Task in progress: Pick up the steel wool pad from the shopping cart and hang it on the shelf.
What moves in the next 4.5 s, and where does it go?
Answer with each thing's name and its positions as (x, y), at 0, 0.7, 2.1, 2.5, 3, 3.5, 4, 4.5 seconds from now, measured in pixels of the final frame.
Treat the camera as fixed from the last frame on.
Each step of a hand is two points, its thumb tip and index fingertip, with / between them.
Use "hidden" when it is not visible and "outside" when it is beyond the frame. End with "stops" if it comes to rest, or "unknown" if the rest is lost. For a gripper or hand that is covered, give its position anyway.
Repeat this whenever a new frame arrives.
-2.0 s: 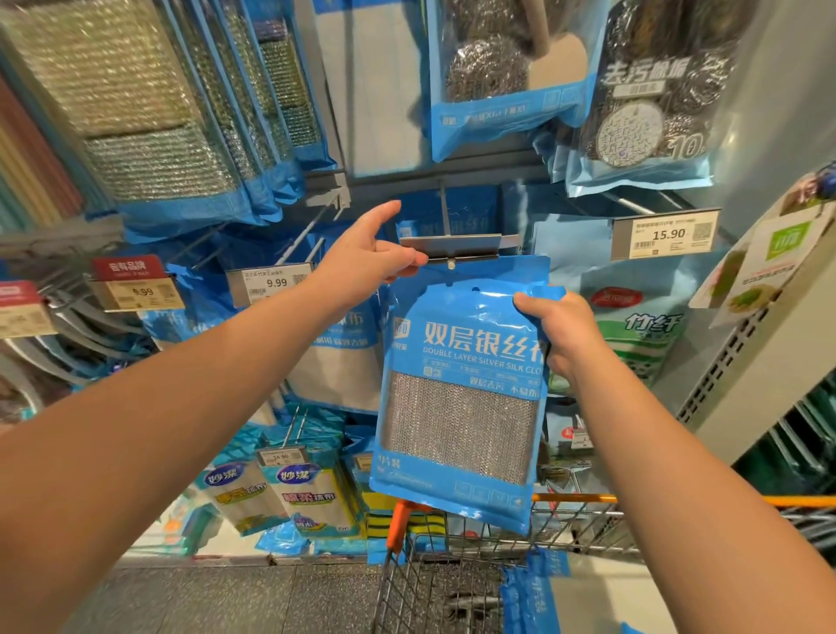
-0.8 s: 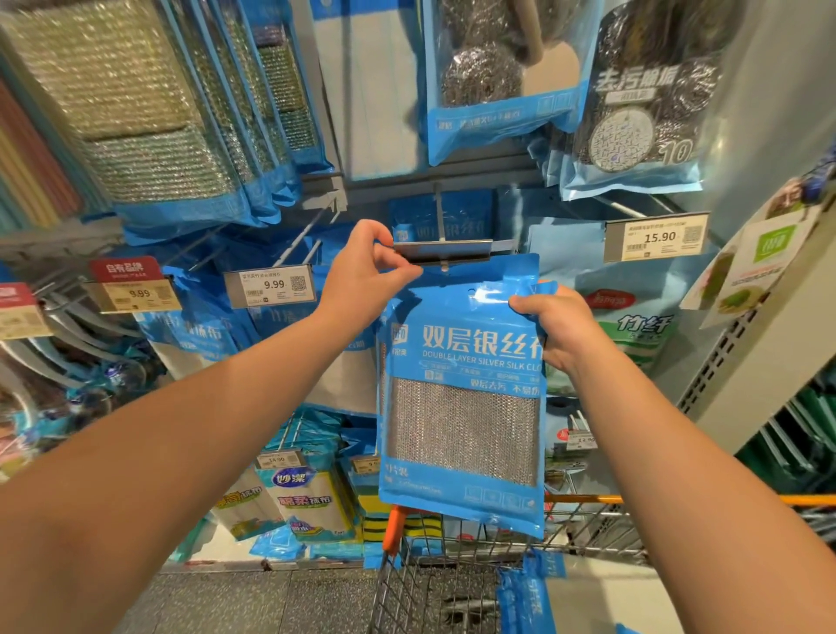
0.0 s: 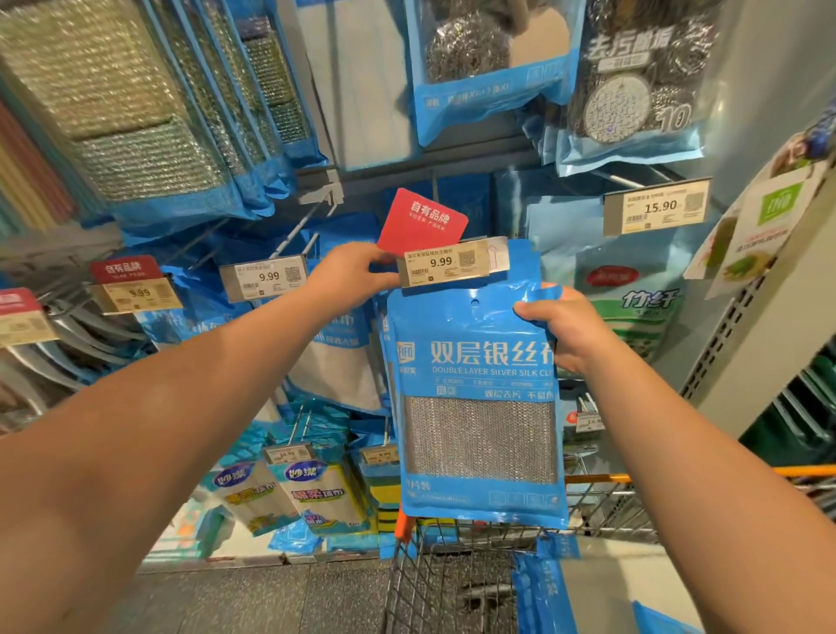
blue pack of silver scouring cloth: (479, 408) (486, 404) (524, 405) (462, 368) (449, 356) (449, 358) (457, 350) (455, 331)
hinged 9.99 price tag with red card: (447, 261) (450, 235) (455, 237) (451, 237) (455, 237) (450, 241) (457, 238) (451, 262)
left hand: (408, 276)/(411, 258) (411, 263)/(422, 256) (407, 221)/(449, 240) (412, 209)/(429, 248) (414, 219)/(426, 241) (425, 250)/(421, 251) (425, 224)/(426, 240) (474, 372)/(476, 355)
right hand: (512, 313)/(509, 298) (525, 308)/(520, 294) (544, 306)/(544, 317) (486, 269)/(489, 273) (487, 253)/(487, 258) (485, 252)/(488, 253) (482, 251)/(489, 253) (555, 399)/(567, 392)

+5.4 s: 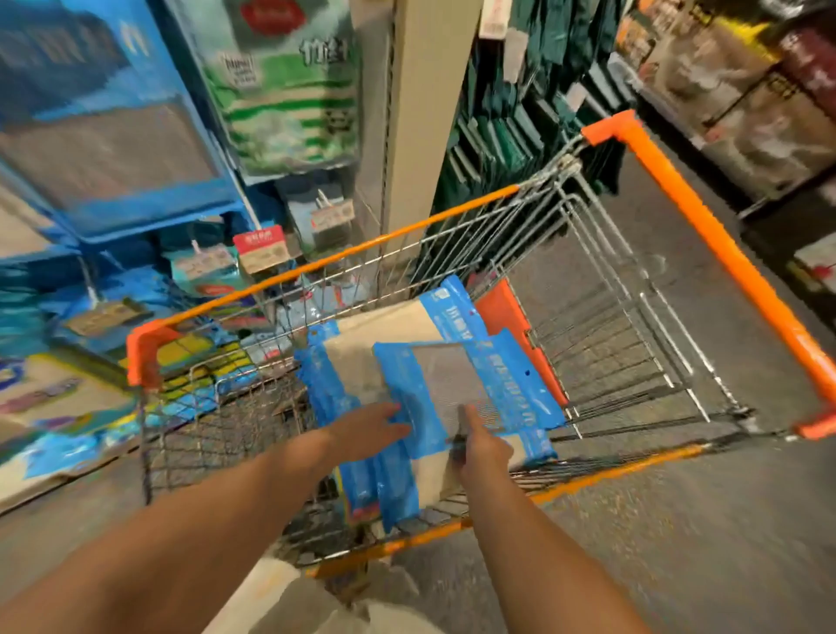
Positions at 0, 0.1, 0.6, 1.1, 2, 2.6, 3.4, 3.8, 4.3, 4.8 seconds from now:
blue pack of silver scouring cloth: (468, 390) (467, 390) (381, 344) (137, 303) (163, 195) (122, 189) (96, 172) (86, 162) (85, 153) (91, 123)
left hand: (418, 422)/(403, 412) (408, 422)/(401, 407) (282, 338)/(284, 325) (95, 254)/(95, 233) outside outside outside outside outside outside
right hand: (457, 401)/(474, 436) (454, 408)/(470, 439) (402, 379)/(422, 389) (241, 310)/(248, 296) (205, 85)/(206, 71) (149, 67)/(133, 46) (77, 15)/(80, 13) outside/(63, 4) outside/(84, 1) (221, 180)/(238, 180)

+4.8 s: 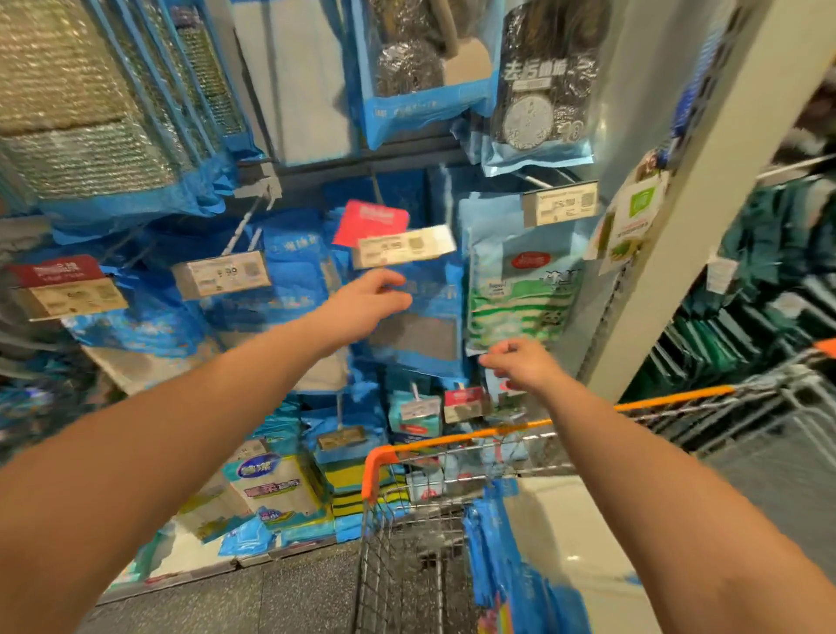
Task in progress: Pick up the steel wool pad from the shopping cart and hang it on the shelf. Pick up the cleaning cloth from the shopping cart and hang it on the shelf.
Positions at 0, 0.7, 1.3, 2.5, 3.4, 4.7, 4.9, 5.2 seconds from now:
blue pack of beige cleaning cloths: outside outside (657, 630) (550, 605) (439, 571) outside outside outside
left hand: (408, 294)/(408, 279) (635, 599)/(608, 592) outside/(562, 591) (537, 550)/(512, 541) (439, 535)/(427, 508) outside outside outside
right hand: (477, 363)/(491, 366) outside outside (564, 622)/(546, 602) (587, 619)/outside outside outside outside

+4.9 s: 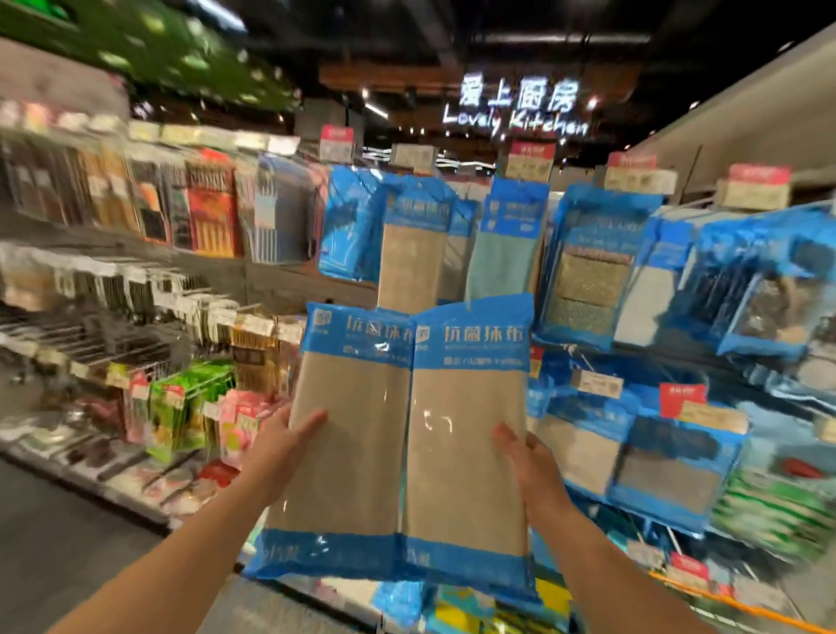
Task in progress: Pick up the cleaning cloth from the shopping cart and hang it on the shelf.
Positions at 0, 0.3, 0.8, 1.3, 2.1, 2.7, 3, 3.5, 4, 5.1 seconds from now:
blue pack of beige cleaning cloths: (342, 444) (377, 386) (315, 299) (292, 254) (302, 262) (307, 257) (303, 261) (355, 263) (392, 258) (412, 264)
blue pack of beige cleaning cloths: (468, 447) (495, 386) (432, 292) (397, 260) (403, 263) (411, 264) (416, 260) (414, 229) hidden hidden
left hand: (325, 412)/(320, 411) (366, 350)/(357, 356) (294, 273)/(296, 284) (273, 231)/(278, 248) (285, 240)/(289, 254) (291, 237)/(296, 250) (286, 243)/(289, 251) (341, 245)/(342, 256) (377, 234)/(380, 245) (395, 261)/(386, 262)
right hand: (496, 429)/(491, 435) (519, 372)/(519, 372) (453, 268)/(465, 278) (419, 246)/(426, 250) (424, 251)/(431, 252) (426, 247)/(438, 258) (423, 245)/(442, 259) (378, 251)/(388, 260) (411, 244)/(421, 245) (427, 268)/(441, 285)

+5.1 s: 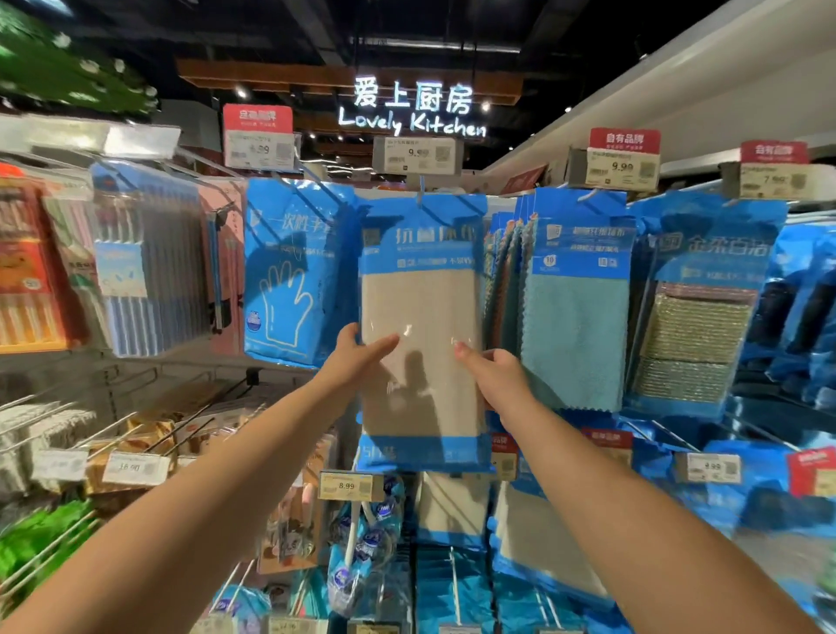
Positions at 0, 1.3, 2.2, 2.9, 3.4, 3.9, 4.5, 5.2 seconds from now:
blue pack of beige cleaning cloths: (422, 333) hidden hidden hidden hidden hidden (415, 317) (415, 317)
left hand: (398, 335)/(371, 331) outside outside outside outside outside outside outside
right hand: (456, 341)/(470, 360) outside outside outside outside outside outside outside

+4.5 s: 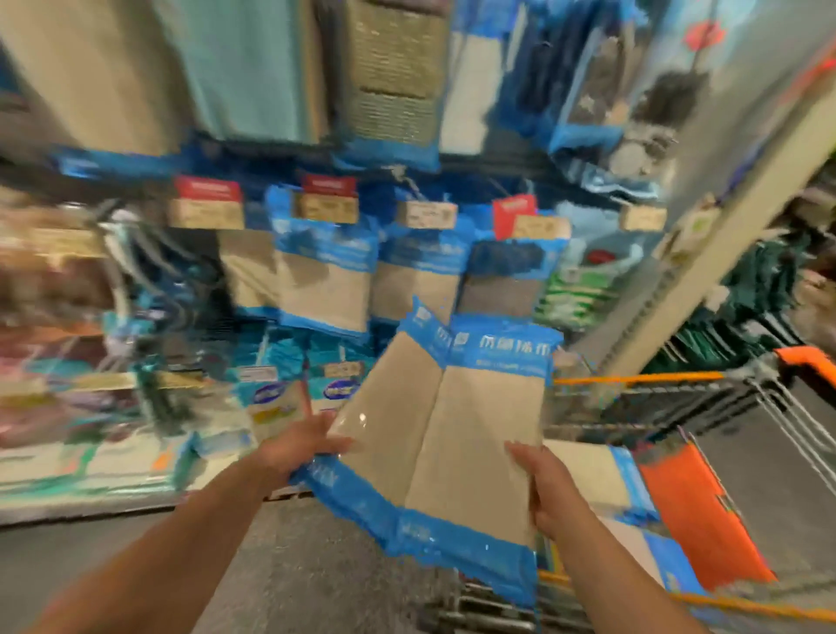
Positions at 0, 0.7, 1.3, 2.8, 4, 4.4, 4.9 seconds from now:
blue pack of beige cleaning cloths: (481, 451) (204, 412) (168, 251) (64, 28) hidden hidden hidden
blue pack of beige cleaning cloths: (385, 418) (30, 425) outside outside outside outside (4, 7)
left hand: (354, 453)/(360, 426) outside/(21, 441) outside outside outside outside outside
right hand: (501, 451)/(498, 444) (225, 411)/(245, 396) (212, 268)/(214, 244) (60, 2)/(164, 21) (14, 15)/(67, 13) (16, 31)/(64, 25) outside/(111, 25)

